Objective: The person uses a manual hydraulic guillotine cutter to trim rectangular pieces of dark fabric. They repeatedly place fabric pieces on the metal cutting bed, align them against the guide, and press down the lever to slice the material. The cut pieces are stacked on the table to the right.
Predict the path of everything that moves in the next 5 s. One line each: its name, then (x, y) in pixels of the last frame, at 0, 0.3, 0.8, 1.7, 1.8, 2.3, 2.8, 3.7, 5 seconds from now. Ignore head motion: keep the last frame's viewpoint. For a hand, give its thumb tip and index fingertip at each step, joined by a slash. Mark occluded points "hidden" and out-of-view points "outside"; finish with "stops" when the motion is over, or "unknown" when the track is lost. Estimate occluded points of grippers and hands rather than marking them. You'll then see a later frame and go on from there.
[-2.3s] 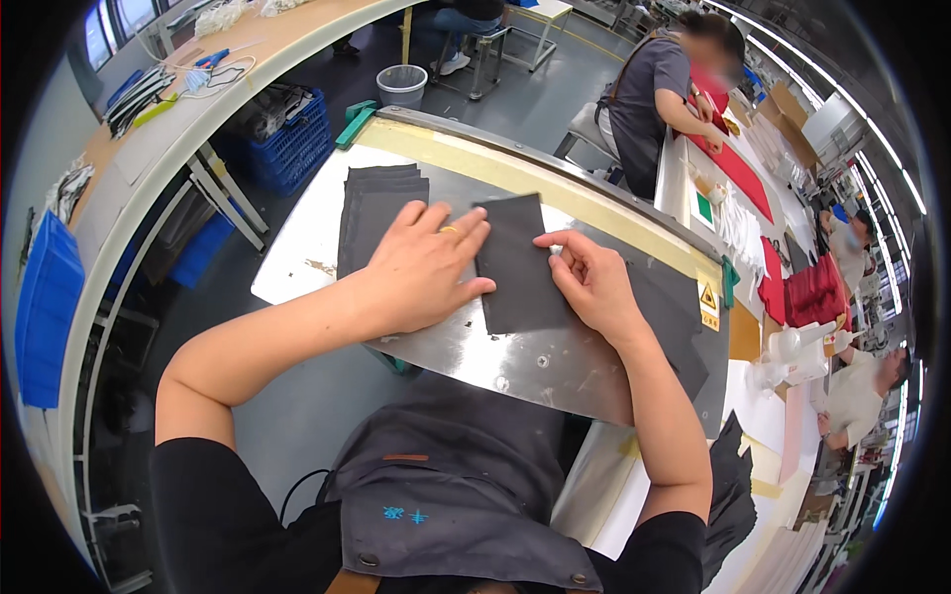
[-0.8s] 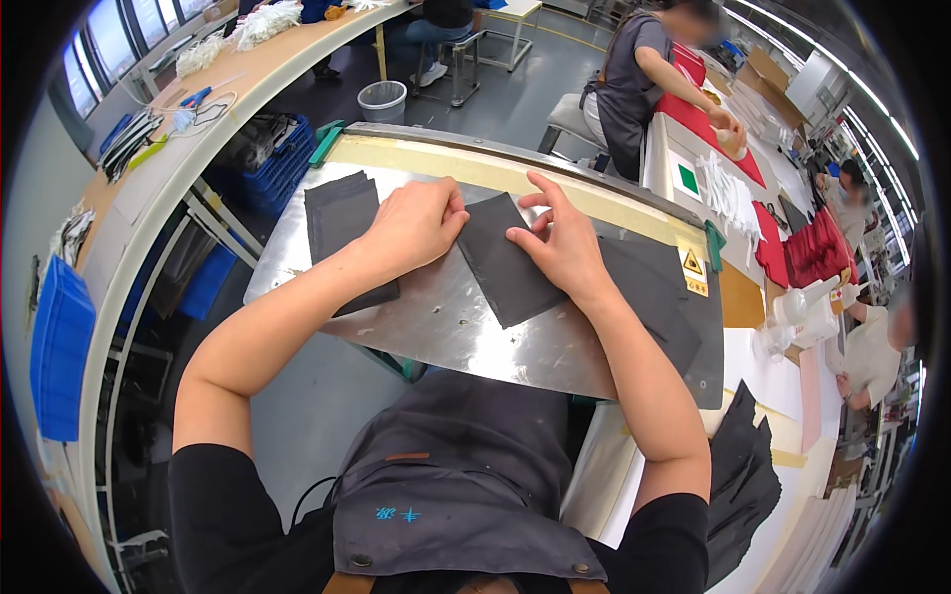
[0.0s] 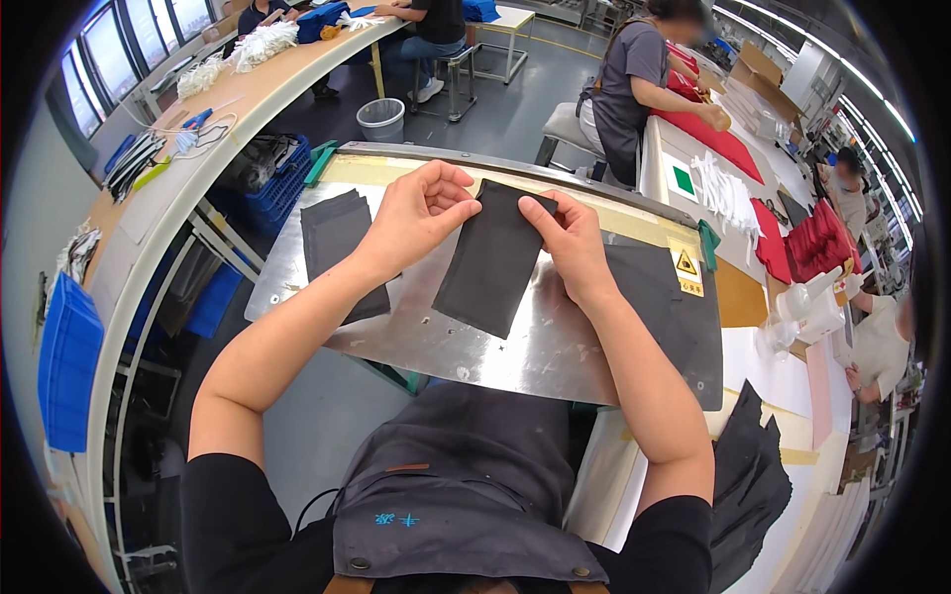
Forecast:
dark rectangular fabric piece: (495, 258) (488, 258) (493, 254) (523, 257) (527, 259) (538, 233) (532, 227) stops
left hand: (475, 205)/(468, 188) (474, 198)/(468, 187) (478, 174)/(489, 181) (495, 207)/(494, 184) (506, 233)/(506, 204) (519, 239)/(515, 196) (515, 238)/(510, 189) (514, 232)/(507, 189) (505, 228)/(515, 203)
right hand: (519, 199)/(515, 204) (517, 204)/(511, 205) (523, 198)/(518, 203) (539, 208)/(558, 164) (542, 222)/(552, 179) (556, 229)/(565, 198) (552, 228)/(562, 195) (550, 229)/(561, 198) (544, 238)/(541, 207)

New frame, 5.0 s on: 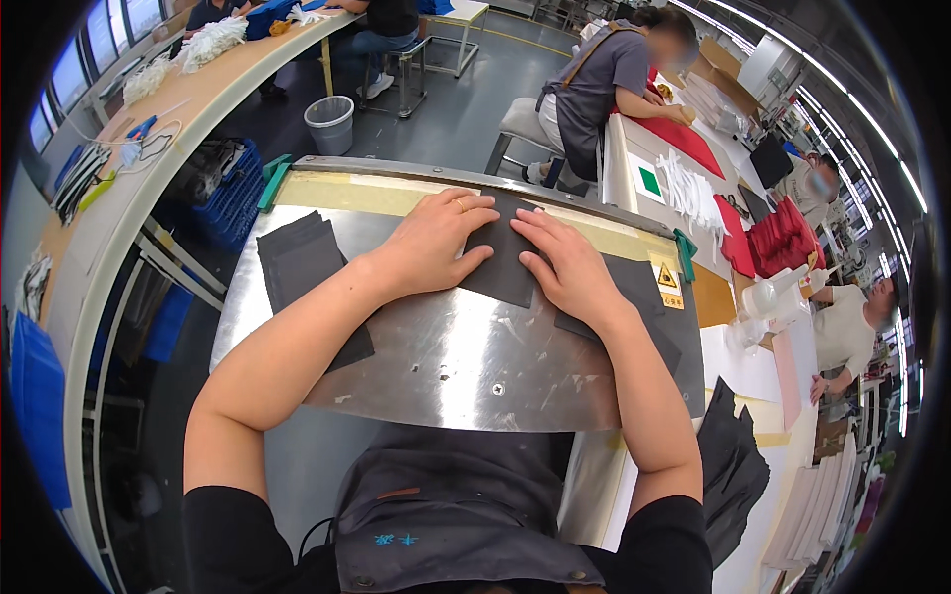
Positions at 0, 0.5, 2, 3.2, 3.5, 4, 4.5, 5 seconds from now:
dark rectangular fabric piece: (504, 248) (509, 241) (492, 224) (506, 219) (505, 218) (505, 221) (583, 273) (585, 288)
left hand: (483, 249)/(492, 221) (487, 255)/(484, 208) (484, 252)/(451, 215) (488, 258)/(469, 202) (488, 257)/(468, 201) (482, 253)/(468, 207) (448, 192)/(406, 205) (360, 272)/(348, 284)
right hand: (523, 257)/(519, 224) (530, 248)/(536, 217) (540, 242)/(543, 208) (536, 252)/(544, 215) (532, 253)/(544, 217) (531, 257)/(543, 225) (624, 289)/(631, 282) (481, 326)/(472, 306)

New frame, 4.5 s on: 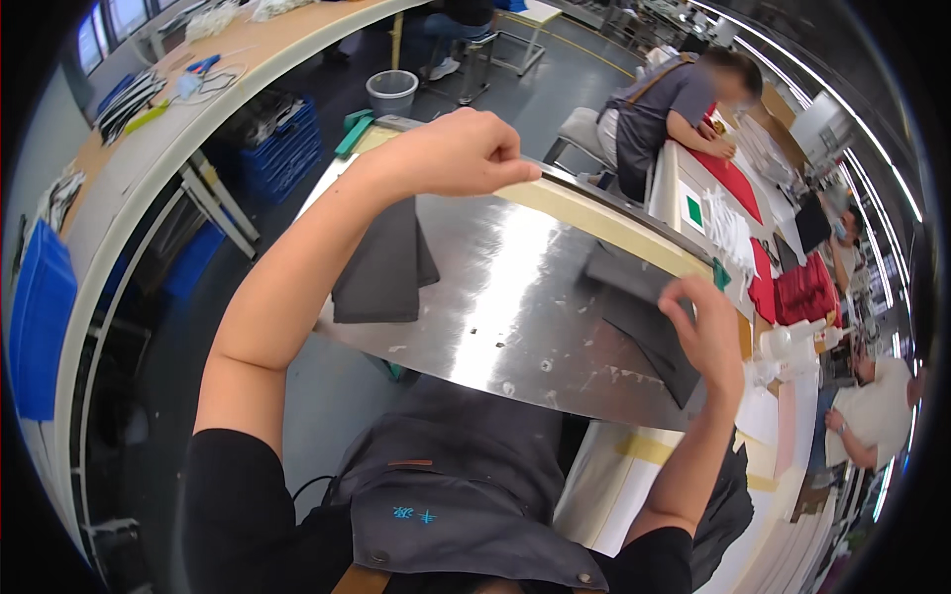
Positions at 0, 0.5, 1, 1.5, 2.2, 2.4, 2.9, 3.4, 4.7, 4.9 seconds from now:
dark rectangular fabric piece: (630, 278) (633, 289) (637, 303) stops
dark rectangular fabric piece: hidden (394, 262) (426, 112) (557, 238) (559, 237) (557, 238) (555, 239) (542, 239) (555, 234) (555, 238)
left hand: (529, 175)/(486, 180) (422, 236)/(406, 246) (435, 34)/(416, 79) (538, 247)/(546, 209) (538, 243)/(539, 195) (537, 244)/(540, 195) (533, 244)/(543, 206) (532, 245)/(546, 249) (535, 246)/(538, 195) (536, 247)/(539, 197)
right hand: (663, 299)/(670, 295) (537, 305)/(533, 285) (417, 296)/(401, 235) (573, 239)/(576, 208) (576, 241)/(592, 211) (575, 241)/(590, 212) (576, 243)/(589, 218) (565, 256)/(564, 227) (571, 250)/(586, 214) (571, 251)/(585, 216)

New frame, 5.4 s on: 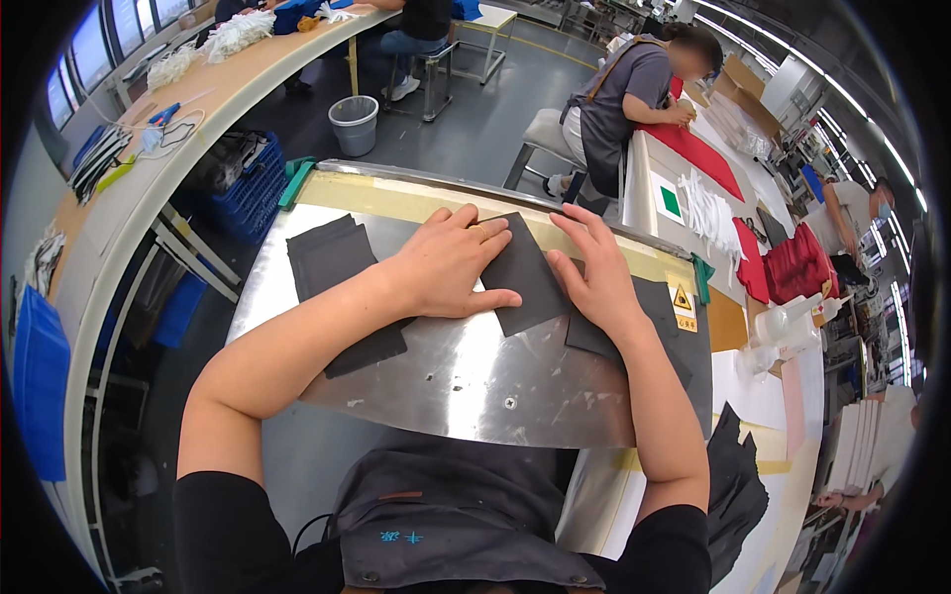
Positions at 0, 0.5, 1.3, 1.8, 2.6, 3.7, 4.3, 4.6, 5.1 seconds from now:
dark rectangular fabric piece: (520, 275) (524, 233) (521, 232) (557, 242) (597, 319) stops
dark rectangular fabric piece: hidden hidden hidden hidden (358, 319) (521, 276) (503, 259) (504, 257) (515, 258)
left hand: (510, 300)/(498, 238) (506, 265)/(493, 219) (495, 264)/(486, 213) (505, 200)/(493, 213) (383, 269)/(362, 289) (525, 258)/(524, 226) (474, 247)/(490, 229) (476, 253)/(490, 228) (492, 257)/(494, 219)
right hand: (551, 257)/(554, 220) (548, 269)/(556, 229) (547, 268)/(555, 230) (592, 258)/(602, 255) (422, 325)/(412, 301) (468, 371)/(473, 355) (593, 233)/(593, 203) (554, 261)/(561, 219) (538, 271)/(548, 227)

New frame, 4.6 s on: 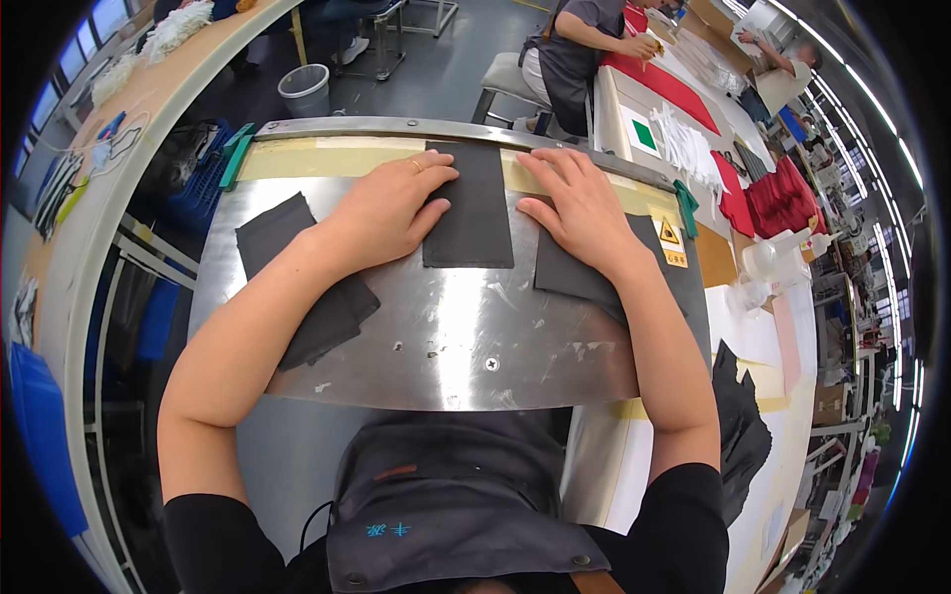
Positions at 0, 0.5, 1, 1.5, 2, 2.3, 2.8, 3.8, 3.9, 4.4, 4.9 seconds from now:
dark rectangular fabric piece: (468, 205) (481, 204) (484, 203) (486, 205) (482, 202) (485, 206) (464, 210) (495, 204) (493, 200) stops
left hand: (437, 204)/(449, 175) (456, 207)/(453, 166) (464, 211)/(453, 161) (469, 217)/(455, 162) (472, 222)/(454, 162) (472, 228)/(454, 165) (464, 217)/(443, 175) (469, 214)/(464, 170) (469, 214)/(460, 168) (462, 210)/(455, 163) (459, 203)/(451, 156)
right hand: (524, 204)/(528, 157) (508, 216)/(514, 168) (506, 209)/(514, 163) (507, 211)/(515, 165) (509, 204)/(513, 163) (509, 210)/(512, 169) (497, 217)/(503, 194) (513, 214)/(520, 168) (511, 212)/(519, 167) (506, 213)/(516, 165) (503, 215)/(516, 166)

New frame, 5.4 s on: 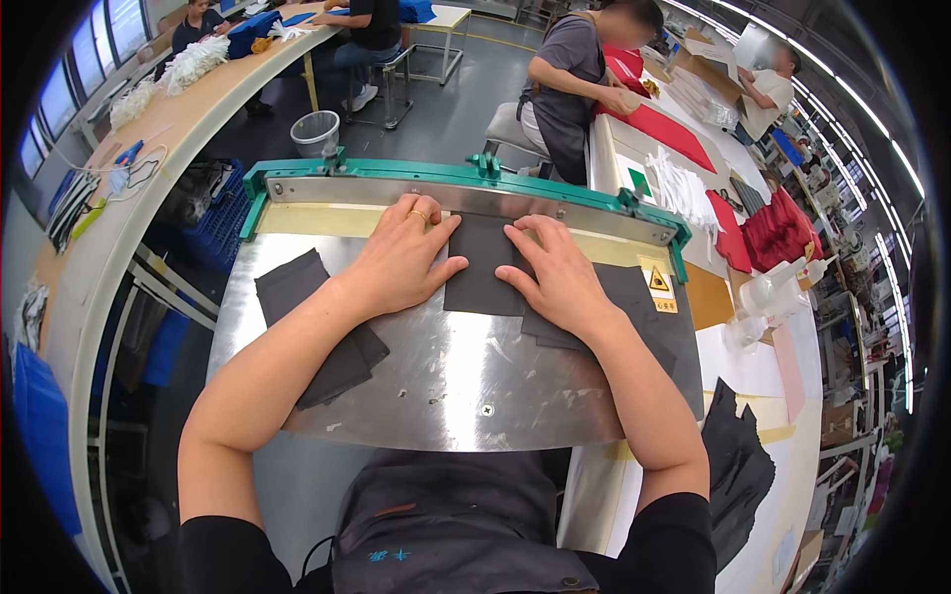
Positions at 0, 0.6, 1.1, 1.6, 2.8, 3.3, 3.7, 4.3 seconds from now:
dark rectangular fabric piece: (484, 264) (490, 262) (496, 236) (489, 230) (488, 233) (603, 308) stops
dark rectangular fabric piece: hidden hidden hidden hidden hidden (314, 373) (314, 373) (321, 317)
left hand: (458, 264)/(454, 221) (473, 286)/(444, 234) (475, 287)/(457, 229) (469, 282)/(447, 220) (469, 263)/(450, 223) (469, 223)/(456, 221) (427, 188)/(415, 194) (337, 284)/(308, 294)
right hand: (501, 274)/(514, 229) (532, 244)/(535, 208) (529, 270)/(530, 236) (523, 264)/(521, 227) (515, 266)/(519, 251) (630, 324)/(632, 311) (356, 372)/(325, 323) (350, 348)/(347, 335)

